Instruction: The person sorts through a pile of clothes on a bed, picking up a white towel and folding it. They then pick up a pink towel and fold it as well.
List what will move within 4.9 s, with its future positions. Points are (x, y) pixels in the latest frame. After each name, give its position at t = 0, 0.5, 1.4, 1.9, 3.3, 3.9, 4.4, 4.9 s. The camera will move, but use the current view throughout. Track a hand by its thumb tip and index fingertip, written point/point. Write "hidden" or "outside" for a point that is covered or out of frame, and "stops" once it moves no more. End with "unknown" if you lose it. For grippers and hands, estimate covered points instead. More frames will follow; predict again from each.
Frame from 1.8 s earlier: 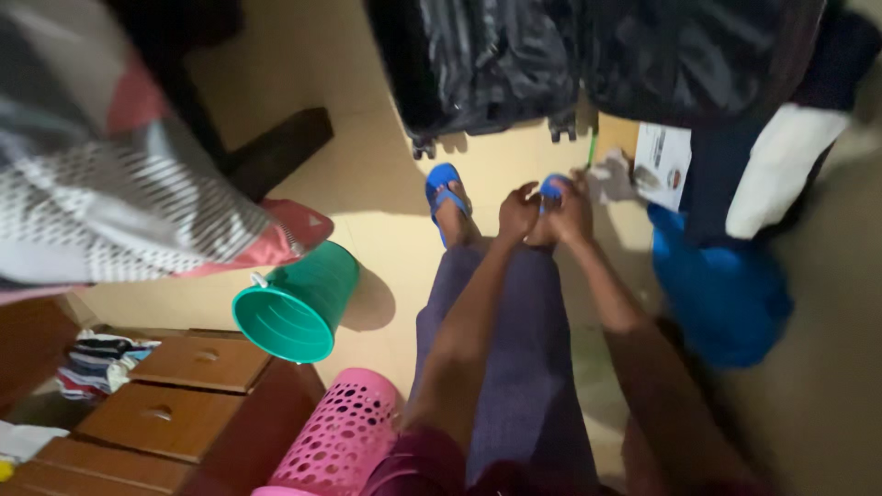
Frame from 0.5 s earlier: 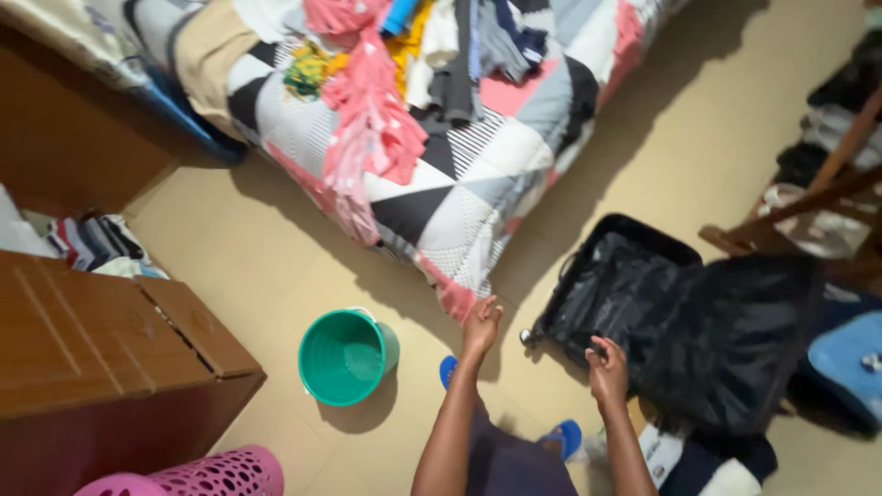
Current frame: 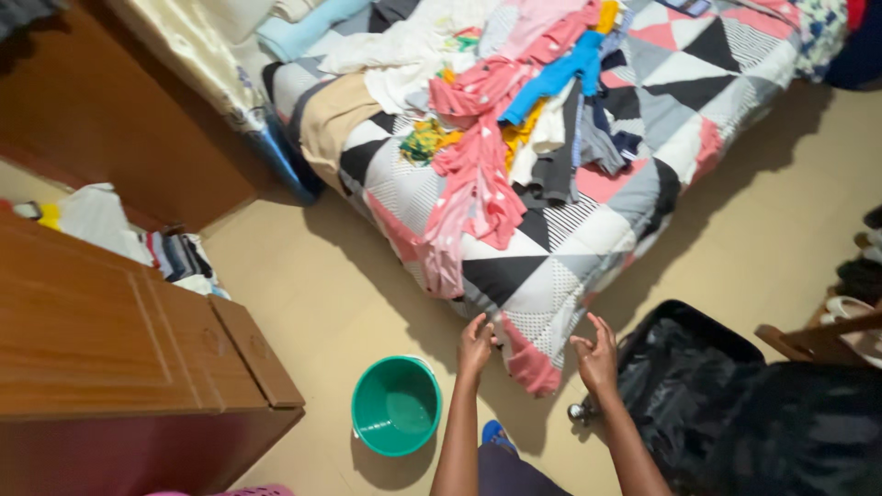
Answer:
left hand: (492, 324)/(486, 312) (444, 290)/(441, 281) (471, 195)/(467, 191) (483, 188)/(477, 185) (474, 189)/(470, 188) (439, 178)/(437, 167) (442, 152)/(444, 148) (417, 119)/(415, 113)
right hand: (575, 338)/(590, 314) (499, 275)/(510, 249) (500, 191)/(508, 170) (505, 187)/(512, 169) (500, 177)/(505, 165) (470, 182)/(481, 168) (472, 162)/(480, 152) (442, 121)/(448, 111)

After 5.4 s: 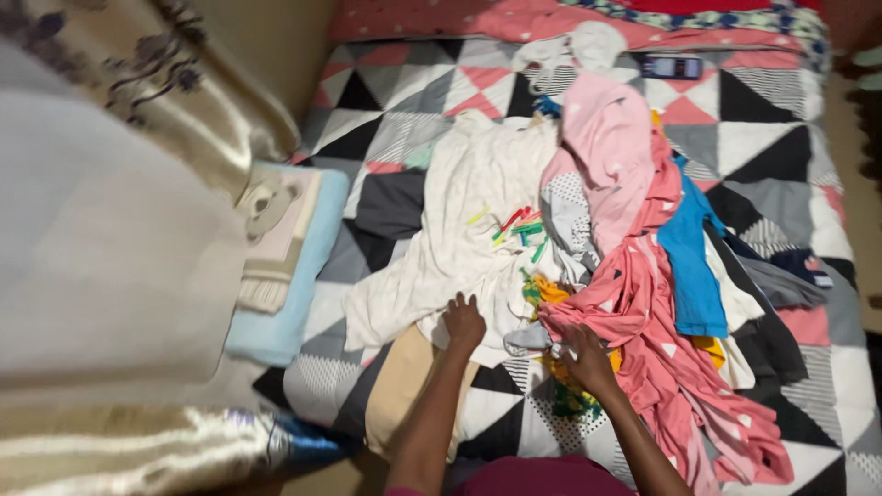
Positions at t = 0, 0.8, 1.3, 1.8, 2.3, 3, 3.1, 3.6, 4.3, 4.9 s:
white ribbed towel: (459, 227) (465, 210) (482, 224) (488, 251) (474, 268) (508, 295) (507, 299) (505, 300) (512, 296) (485, 320)
left hand: (479, 316)/(472, 293) (443, 289)/(442, 275) (494, 332)/(497, 318) (454, 294)/(444, 280) (462, 320)/(459, 295) (521, 351)/(518, 329) (486, 321)/(477, 313) (490, 322)/(496, 321) (499, 388)/(491, 352) (450, 348)/(456, 321)
right hand: (559, 348)/(567, 321) (555, 365)/(564, 342) (507, 296)/(507, 284) (495, 336)/(489, 297) (490, 370)/(487, 339) (538, 325)/(548, 286) (534, 334)/(544, 293) (526, 404)/(503, 371) (516, 300)/(521, 285) (484, 352)/(481, 331)

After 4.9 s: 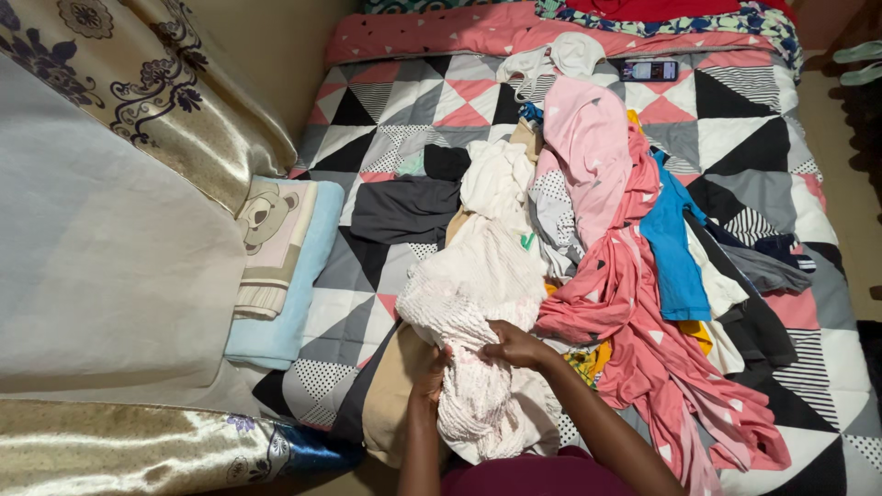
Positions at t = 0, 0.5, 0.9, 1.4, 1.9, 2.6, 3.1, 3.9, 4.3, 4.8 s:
white ribbed towel: (475, 317) (476, 316) (477, 321) (473, 325) (480, 331) (463, 326) (459, 345) (480, 306) (481, 355) (480, 353)
left hand: (446, 349)/(453, 327) (479, 364)/(466, 333) (474, 354)/(469, 339) (457, 350)/(455, 333) (470, 360)/(459, 340) (416, 325)/(404, 301) (409, 329)/(398, 299) (355, 337)/(343, 292) (436, 341)/(421, 312) (392, 337)/(376, 319)
right hand: (480, 352)/(476, 333) (477, 347)/(490, 324) (482, 356)/(480, 331) (533, 328)/(529, 320) (529, 330)/(529, 330) (505, 344)/(501, 330) (493, 347)/(509, 313) (619, 279)/(631, 223) (521, 412)/(541, 405) (585, 315)/(578, 312)

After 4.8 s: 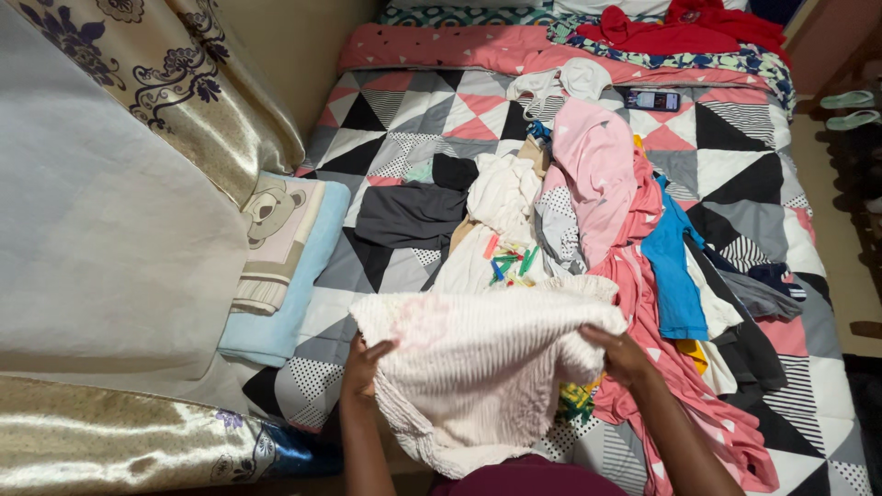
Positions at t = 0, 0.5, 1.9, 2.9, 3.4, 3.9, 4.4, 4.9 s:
white ribbed towel: (475, 361) (476, 312) (482, 331) (471, 342) (431, 351) (442, 371) (450, 329) (433, 335)
bunch of colorful clothespins: (510, 263) (510, 263) (510, 263) (510, 263) (510, 263) (510, 263) (528, 269) (521, 275)
left hand: (390, 340)/(374, 322) (401, 262)/(379, 240) (528, 371)/(510, 344) (491, 346)/(469, 328) (518, 359)/(496, 309) (453, 373)/(454, 350) (501, 324)/(493, 324) (549, 338)/(522, 318)
right hand: (580, 328)/(572, 325) (576, 243)/(568, 248) (524, 403)/(511, 397) (527, 343)/(543, 318) (482, 413)/(474, 399) (522, 295)/(530, 269) (520, 300)/(508, 283) (521, 282)/(520, 279)

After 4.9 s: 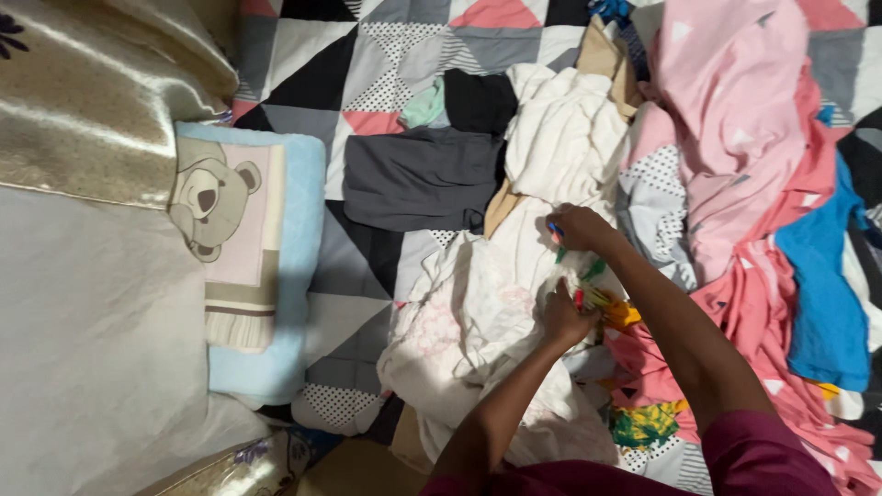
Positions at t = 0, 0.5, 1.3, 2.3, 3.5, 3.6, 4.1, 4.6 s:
bunch of colorful clothespins: (576, 269) (603, 265) (570, 275) (358, 270) (364, 275) stops
green clothespin: hidden hidden hidden hidden (558, 258) (558, 258) (555, 272) (482, 274)
pink clothespin: hidden hidden hidden hidden (542, 278) (537, 282) (513, 299) (471, 279)
left hand: (601, 313)/(559, 277) (596, 285)/(562, 256) (569, 280)/(570, 243) (370, 275)/(341, 266) (544, 281)/(538, 271) (547, 279)/(537, 265) (506, 275)/(510, 265) (472, 262)/(491, 257)
right hand: (557, 234)/(554, 228) (600, 249)/(610, 238) (572, 260)/(581, 244) (424, 260)/(427, 235) (593, 289)/(590, 280) (576, 268)/(572, 259) (542, 272)/(552, 265) (486, 291)/(486, 261)

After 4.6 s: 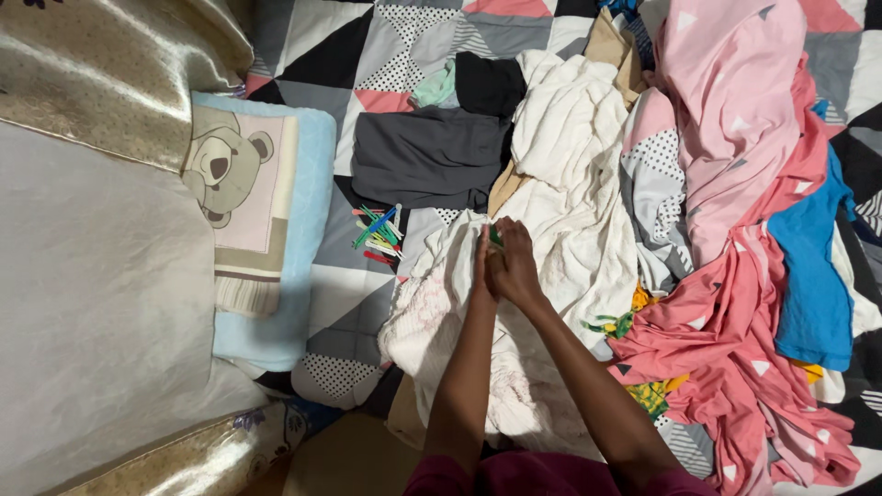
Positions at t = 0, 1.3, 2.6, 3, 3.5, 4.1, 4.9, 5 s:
white ribbed towel: (462, 351) (478, 357) (474, 365) (466, 365) (465, 372) (476, 361) (490, 338) (490, 339)
smooth white garment: (572, 241) (572, 241) (543, 157) (534, 206) (534, 206) (503, 113) hidden hidden
yellow and green tie-dye cloth: (648, 393) (648, 393) (531, 290) (519, 319) (520, 325) (553, 189) (590, 94) (590, 94)
pink sheet with triangles: (724, 282) (724, 282) (690, 263) (681, 273) (681, 273) (687, 184) (727, 168) (727, 168)
beige trousers: (405, 411) (405, 411) (405, 411) (405, 411) (405, 411) (405, 411) (509, 165) (506, 165)
left hand: (484, 227)/(502, 224) (474, 297)/(460, 272) (499, 287)/(485, 270) (497, 282)/(491, 281) (501, 288)/(507, 290) (470, 333)/(450, 296) (501, 309)/(494, 265) (502, 314)/(499, 281)
right hand: (498, 253)/(501, 224) (564, 356)/(541, 310) (554, 184)/(584, 177) (552, 309)/(554, 304) (517, 304)/(518, 310) (557, 154)/(555, 159) (546, 246)/(559, 241) (528, 255)/(536, 256)

